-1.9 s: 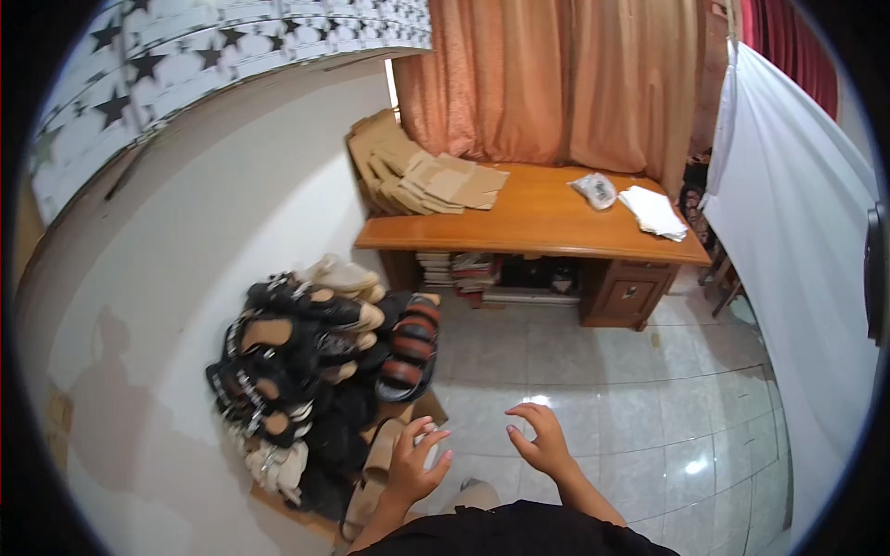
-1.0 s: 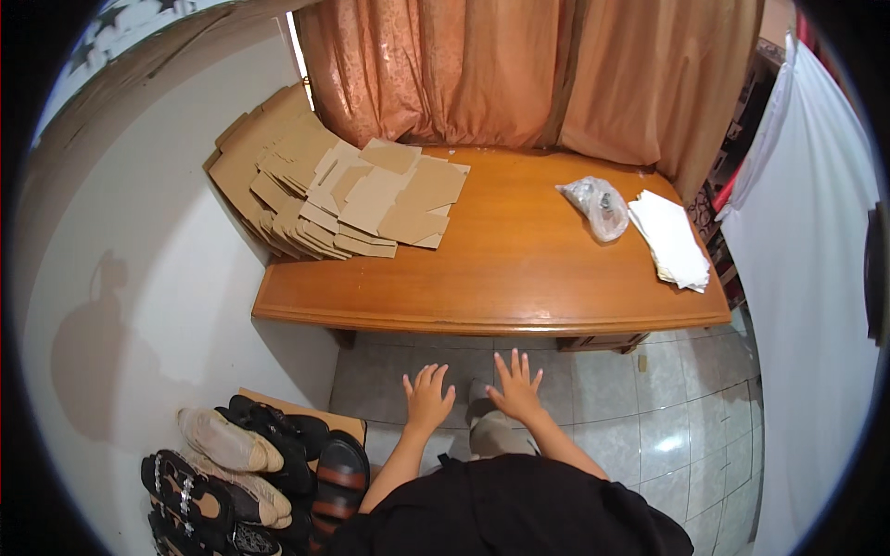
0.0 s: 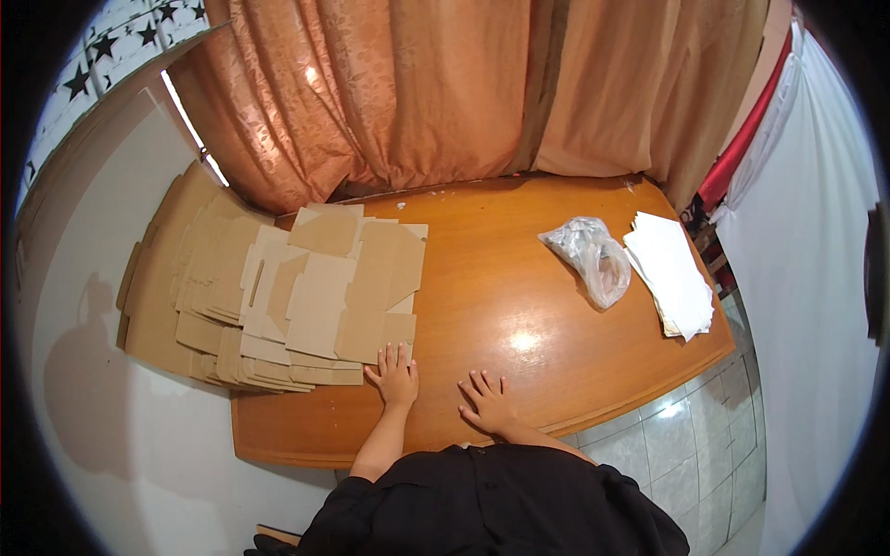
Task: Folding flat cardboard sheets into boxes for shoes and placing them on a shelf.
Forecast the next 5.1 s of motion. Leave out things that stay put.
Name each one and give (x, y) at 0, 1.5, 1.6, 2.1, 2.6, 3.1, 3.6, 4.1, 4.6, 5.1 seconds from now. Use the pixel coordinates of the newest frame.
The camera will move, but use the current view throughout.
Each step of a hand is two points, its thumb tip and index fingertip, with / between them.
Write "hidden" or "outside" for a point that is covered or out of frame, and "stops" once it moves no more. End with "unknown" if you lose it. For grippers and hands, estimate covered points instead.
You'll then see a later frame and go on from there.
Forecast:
brown cardboard shoe box: (359, 289) (450, 400) (460, 401) (512, 386) (504, 396) (501, 369) (512, 367) (512, 371) (509, 366) (508, 364)
left hand: (413, 365)/(399, 345) (367, 381)/(382, 375) (378, 371)/(394, 368) (441, 325)/(459, 334) (439, 330)/(453, 332) (386, 316)/(396, 304) (470, 391)/(469, 350) (452, 359)/(453, 336) (458, 367)/(463, 348) (478, 377)/(477, 358)
right hand: (462, 408)/(463, 382) (519, 341)/(504, 349) (532, 341)/(515, 347) (592, 329)/(576, 328) (578, 349)/(564, 346) (598, 346)/(595, 338) (582, 371)/(596, 353) (581, 365)/(597, 349) (567, 358)/(573, 328) (572, 357)/(580, 333)

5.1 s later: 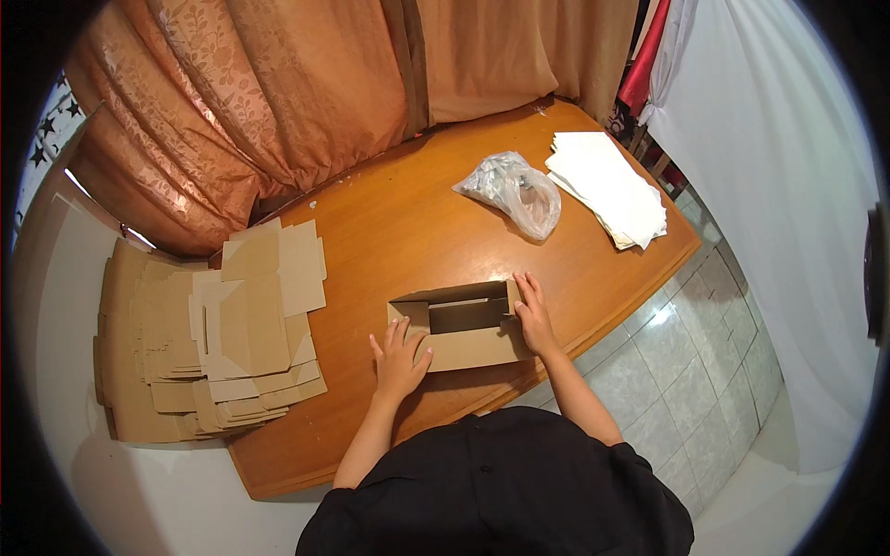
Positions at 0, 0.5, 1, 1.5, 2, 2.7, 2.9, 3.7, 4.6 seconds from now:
brown cardboard shoe box: (459, 328) (460, 316) (460, 332) (455, 335) (468, 309) (472, 315) (472, 313) (476, 302) (475, 289)
left hand: (428, 351)/(422, 332) (433, 319)/(420, 288) (404, 318)/(395, 299) (420, 333)/(386, 302) (355, 304)/(386, 311) (419, 361)/(420, 343) (422, 356)/(420, 334) (465, 362)/(462, 346) unknown
right hand: (517, 303)/(518, 276) (508, 318)/(523, 284) (506, 321)/(518, 291) (504, 319)/(518, 293) (555, 285)/(538, 290) (533, 357)/(540, 325) (527, 353)/(536, 327) (491, 353)/(495, 332) (504, 346)/(501, 316)

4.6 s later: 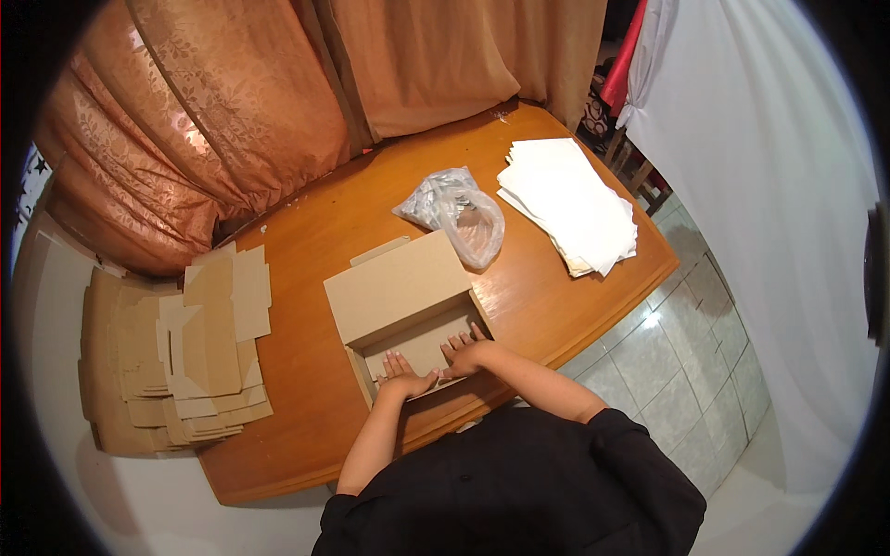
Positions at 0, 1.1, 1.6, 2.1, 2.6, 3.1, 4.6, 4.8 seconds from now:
brown cardboard shoe box: (409, 320) (451, 293) stops
white tissue paper sheet: (570, 203) (569, 198) (571, 201) (581, 195) (609, 265) (577, 322) (454, 304) (443, 309)
right hand: (440, 378)/(443, 345) (587, 248)/(586, 237) (594, 253)/(588, 244) (605, 245)/(603, 243) (639, 295)/(642, 290) (596, 354)/(626, 278) (499, 279)/(508, 281) (490, 281)/(498, 282)

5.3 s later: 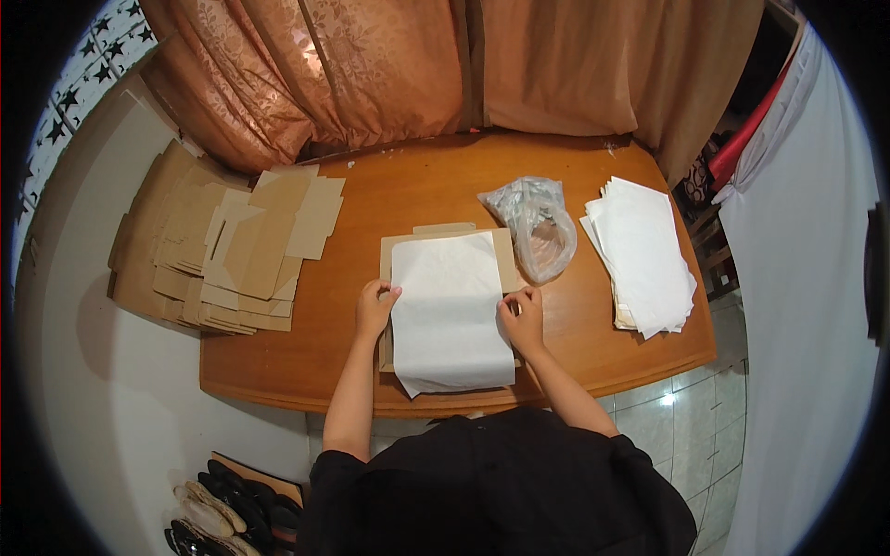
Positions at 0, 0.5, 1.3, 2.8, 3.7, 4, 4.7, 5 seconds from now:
brown cardboard shoe box: (448, 299) (448, 299) (448, 299) (448, 299) (448, 299) (452, 300) (452, 330) (457, 326)
white tissue paper sheet: (449, 311) (450, 310) (458, 336) (458, 339) (458, 339) (458, 339) hidden hidden
small silica gel packet: hidden hidden hidden (547, 225) (445, 348) (445, 348) hidden hidden
left hand: (398, 290)/(388, 285) (459, 323)/(477, 303) (454, 333)/(476, 329) (461, 364)/(462, 351) (425, 363)/(427, 352) (411, 373)/(406, 349) (409, 363)/(356, 335) (421, 358)/(381, 330)
right hand: (502, 305)/(507, 302) (534, 326)/(545, 311) (551, 361)/(559, 350) (537, 243)/(539, 239) (497, 299)/(505, 284) (521, 252)/(539, 241) (496, 348)/(534, 307) (494, 354)/(528, 319)

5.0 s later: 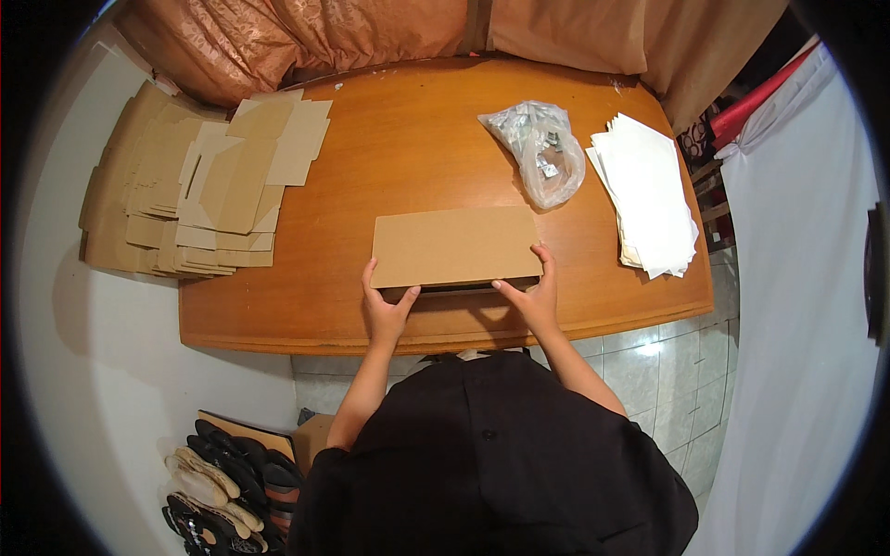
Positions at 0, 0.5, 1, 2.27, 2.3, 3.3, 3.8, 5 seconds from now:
brown cardboard shoe box: (458, 252) (459, 252) (458, 248) (382, 391) (373, 405) outside hidden hidden
left hand: (417, 288)/(373, 257) (417, 293)/(386, 270) (409, 295)/(394, 286) (381, 438)/(346, 410) (379, 452)/(341, 426) outside unknown
right hand: (498, 283)/(534, 246) (511, 286)/(529, 259) (526, 218)/(529, 197) (451, 448)/(450, 380) (447, 459)/(441, 392) outside unknown

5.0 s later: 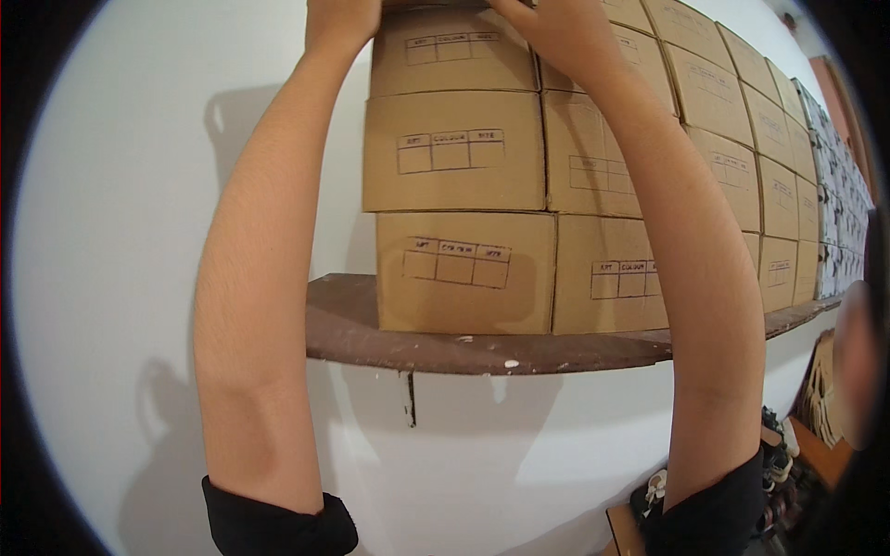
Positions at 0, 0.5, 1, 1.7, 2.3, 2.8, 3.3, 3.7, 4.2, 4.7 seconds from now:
left hand: outside outside outside outside/(543, 521) outside unknown
right hand: outside outside outside (693, 435)/(710, 392) unknown

